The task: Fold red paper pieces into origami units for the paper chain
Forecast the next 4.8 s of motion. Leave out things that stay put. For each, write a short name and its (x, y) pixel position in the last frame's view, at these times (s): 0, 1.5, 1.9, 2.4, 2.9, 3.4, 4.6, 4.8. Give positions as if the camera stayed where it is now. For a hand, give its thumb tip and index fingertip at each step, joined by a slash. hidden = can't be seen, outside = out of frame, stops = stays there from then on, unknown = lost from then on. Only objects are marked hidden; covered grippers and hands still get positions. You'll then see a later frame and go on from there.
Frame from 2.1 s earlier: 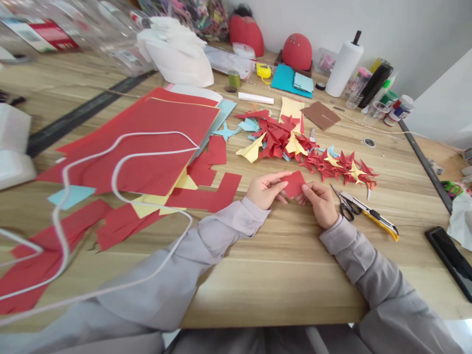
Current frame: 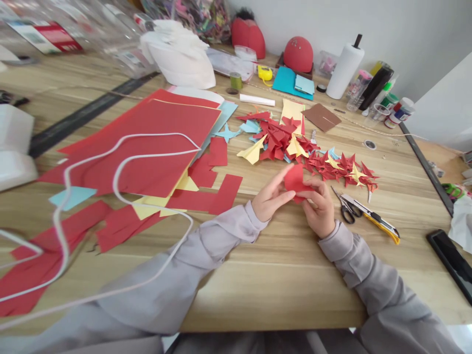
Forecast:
small red origami paper: (295, 182) (299, 177) (295, 179) (296, 176) (302, 162) (304, 165) (303, 171) (303, 171)
left hand: (295, 193)/(294, 163) (298, 193)/(298, 183) (297, 191)/(295, 190) (297, 188)/(294, 188) (305, 174)/(289, 158) (304, 173)/(298, 169) (302, 175)/(297, 175) (302, 175)/(297, 176)
right hand: (305, 199)/(296, 197) (303, 190)/(307, 189) (300, 196)/(309, 184) (301, 191)/(301, 190) (309, 175)/(307, 175) (307, 176)/(306, 177) stops

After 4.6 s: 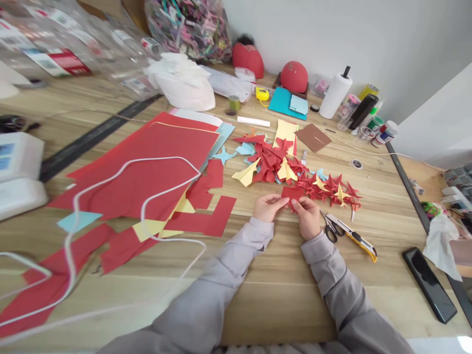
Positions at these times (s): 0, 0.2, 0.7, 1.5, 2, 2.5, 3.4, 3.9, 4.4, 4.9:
small red origami paper: (291, 195) (292, 195) (292, 194) (293, 192) (293, 192) (292, 192) (292, 192) (289, 192) (282, 199) (283, 198)
left hand: (290, 200)/(286, 198) (290, 200)/(286, 198) (290, 200)/(286, 199) (288, 198)/(286, 199) (288, 198)/(287, 199) (289, 197)/(286, 199) (290, 199)/(286, 203) (291, 203)/(289, 198) (291, 209)/(289, 204) (291, 205)/(286, 202)
right hand: (293, 202)/(293, 203) (293, 202)/(294, 203) (293, 202)/(294, 205) (294, 201)/(294, 203) (294, 201)/(295, 204) (295, 200)/(294, 205) (295, 200)/(295, 206) (293, 202)/(293, 207) (289, 208)/(289, 209) (287, 207)/(289, 212)

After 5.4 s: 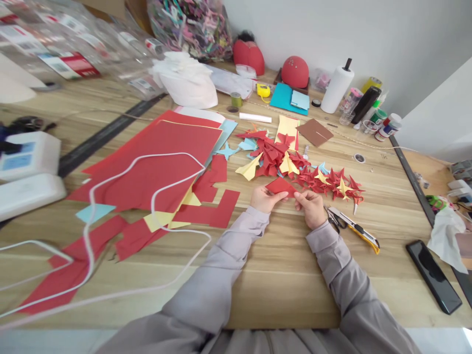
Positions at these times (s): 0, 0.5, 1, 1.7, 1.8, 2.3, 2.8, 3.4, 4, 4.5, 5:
right hand: (295, 193)/(299, 201) (293, 196)/(294, 202) (293, 196)/(294, 202) (294, 194)/(300, 202) (295, 194)/(301, 202) (291, 197)/(298, 202) (296, 194)/(307, 201) (303, 189)/(308, 197) (292, 195)/(297, 202) (297, 193)/(301, 200) (300, 190)/(303, 199)

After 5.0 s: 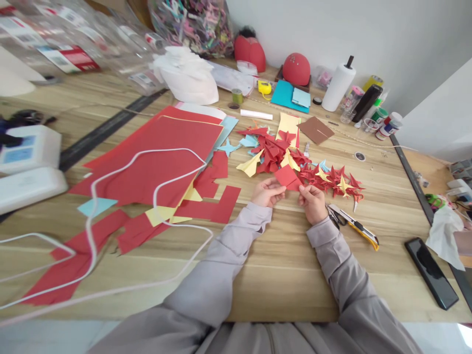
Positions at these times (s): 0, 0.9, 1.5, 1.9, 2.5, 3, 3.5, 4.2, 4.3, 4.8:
small red origami paper: (288, 178) (287, 187) stops
left hand: (288, 188)/(284, 180) (287, 193)/(291, 193) (284, 191)/(290, 190) (285, 192)/(290, 187) (286, 195)/(291, 196) (283, 194)/(287, 195) stops
right hand: (301, 187)/(304, 196) (293, 196)/(288, 193) (295, 195)/(289, 193) (296, 195)/(291, 192) (293, 197)/(289, 193) (296, 196)/(291, 193) (309, 193)/(304, 189) (298, 194)/(295, 192) (301, 192)/(299, 191) (297, 194)/(295, 193)

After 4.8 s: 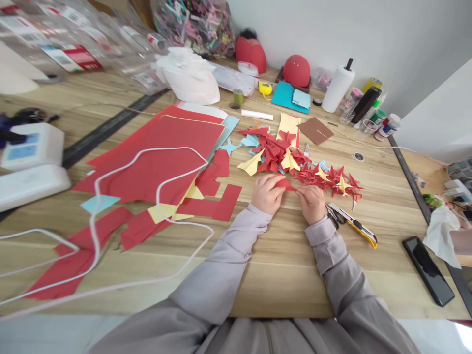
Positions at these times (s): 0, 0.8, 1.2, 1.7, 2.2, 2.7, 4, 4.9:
left hand: (284, 190)/(287, 192) (290, 186)/(284, 184) (288, 186)/(287, 183) (295, 193)/(289, 183) (293, 191)/(287, 184) (292, 190)/(286, 184) (292, 188)/(287, 185) (294, 192)/(289, 185)
right hand: (297, 193)/(295, 192) (290, 200)/(289, 191) (296, 191)/(296, 192) stops

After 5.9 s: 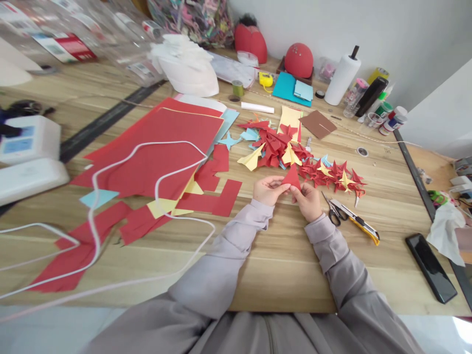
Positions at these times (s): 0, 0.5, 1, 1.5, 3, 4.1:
left hand: (293, 185)/(287, 179) (290, 182)/(282, 176) (287, 180)/(280, 174) (293, 184)/(285, 178) (285, 177)/(283, 172) (288, 186)/(291, 186)
right hand: (292, 187)/(295, 195) (292, 186)/(296, 192) (298, 185)/(298, 195) (292, 189)/(294, 194) (295, 187)/(296, 194) (296, 189)/(295, 182)

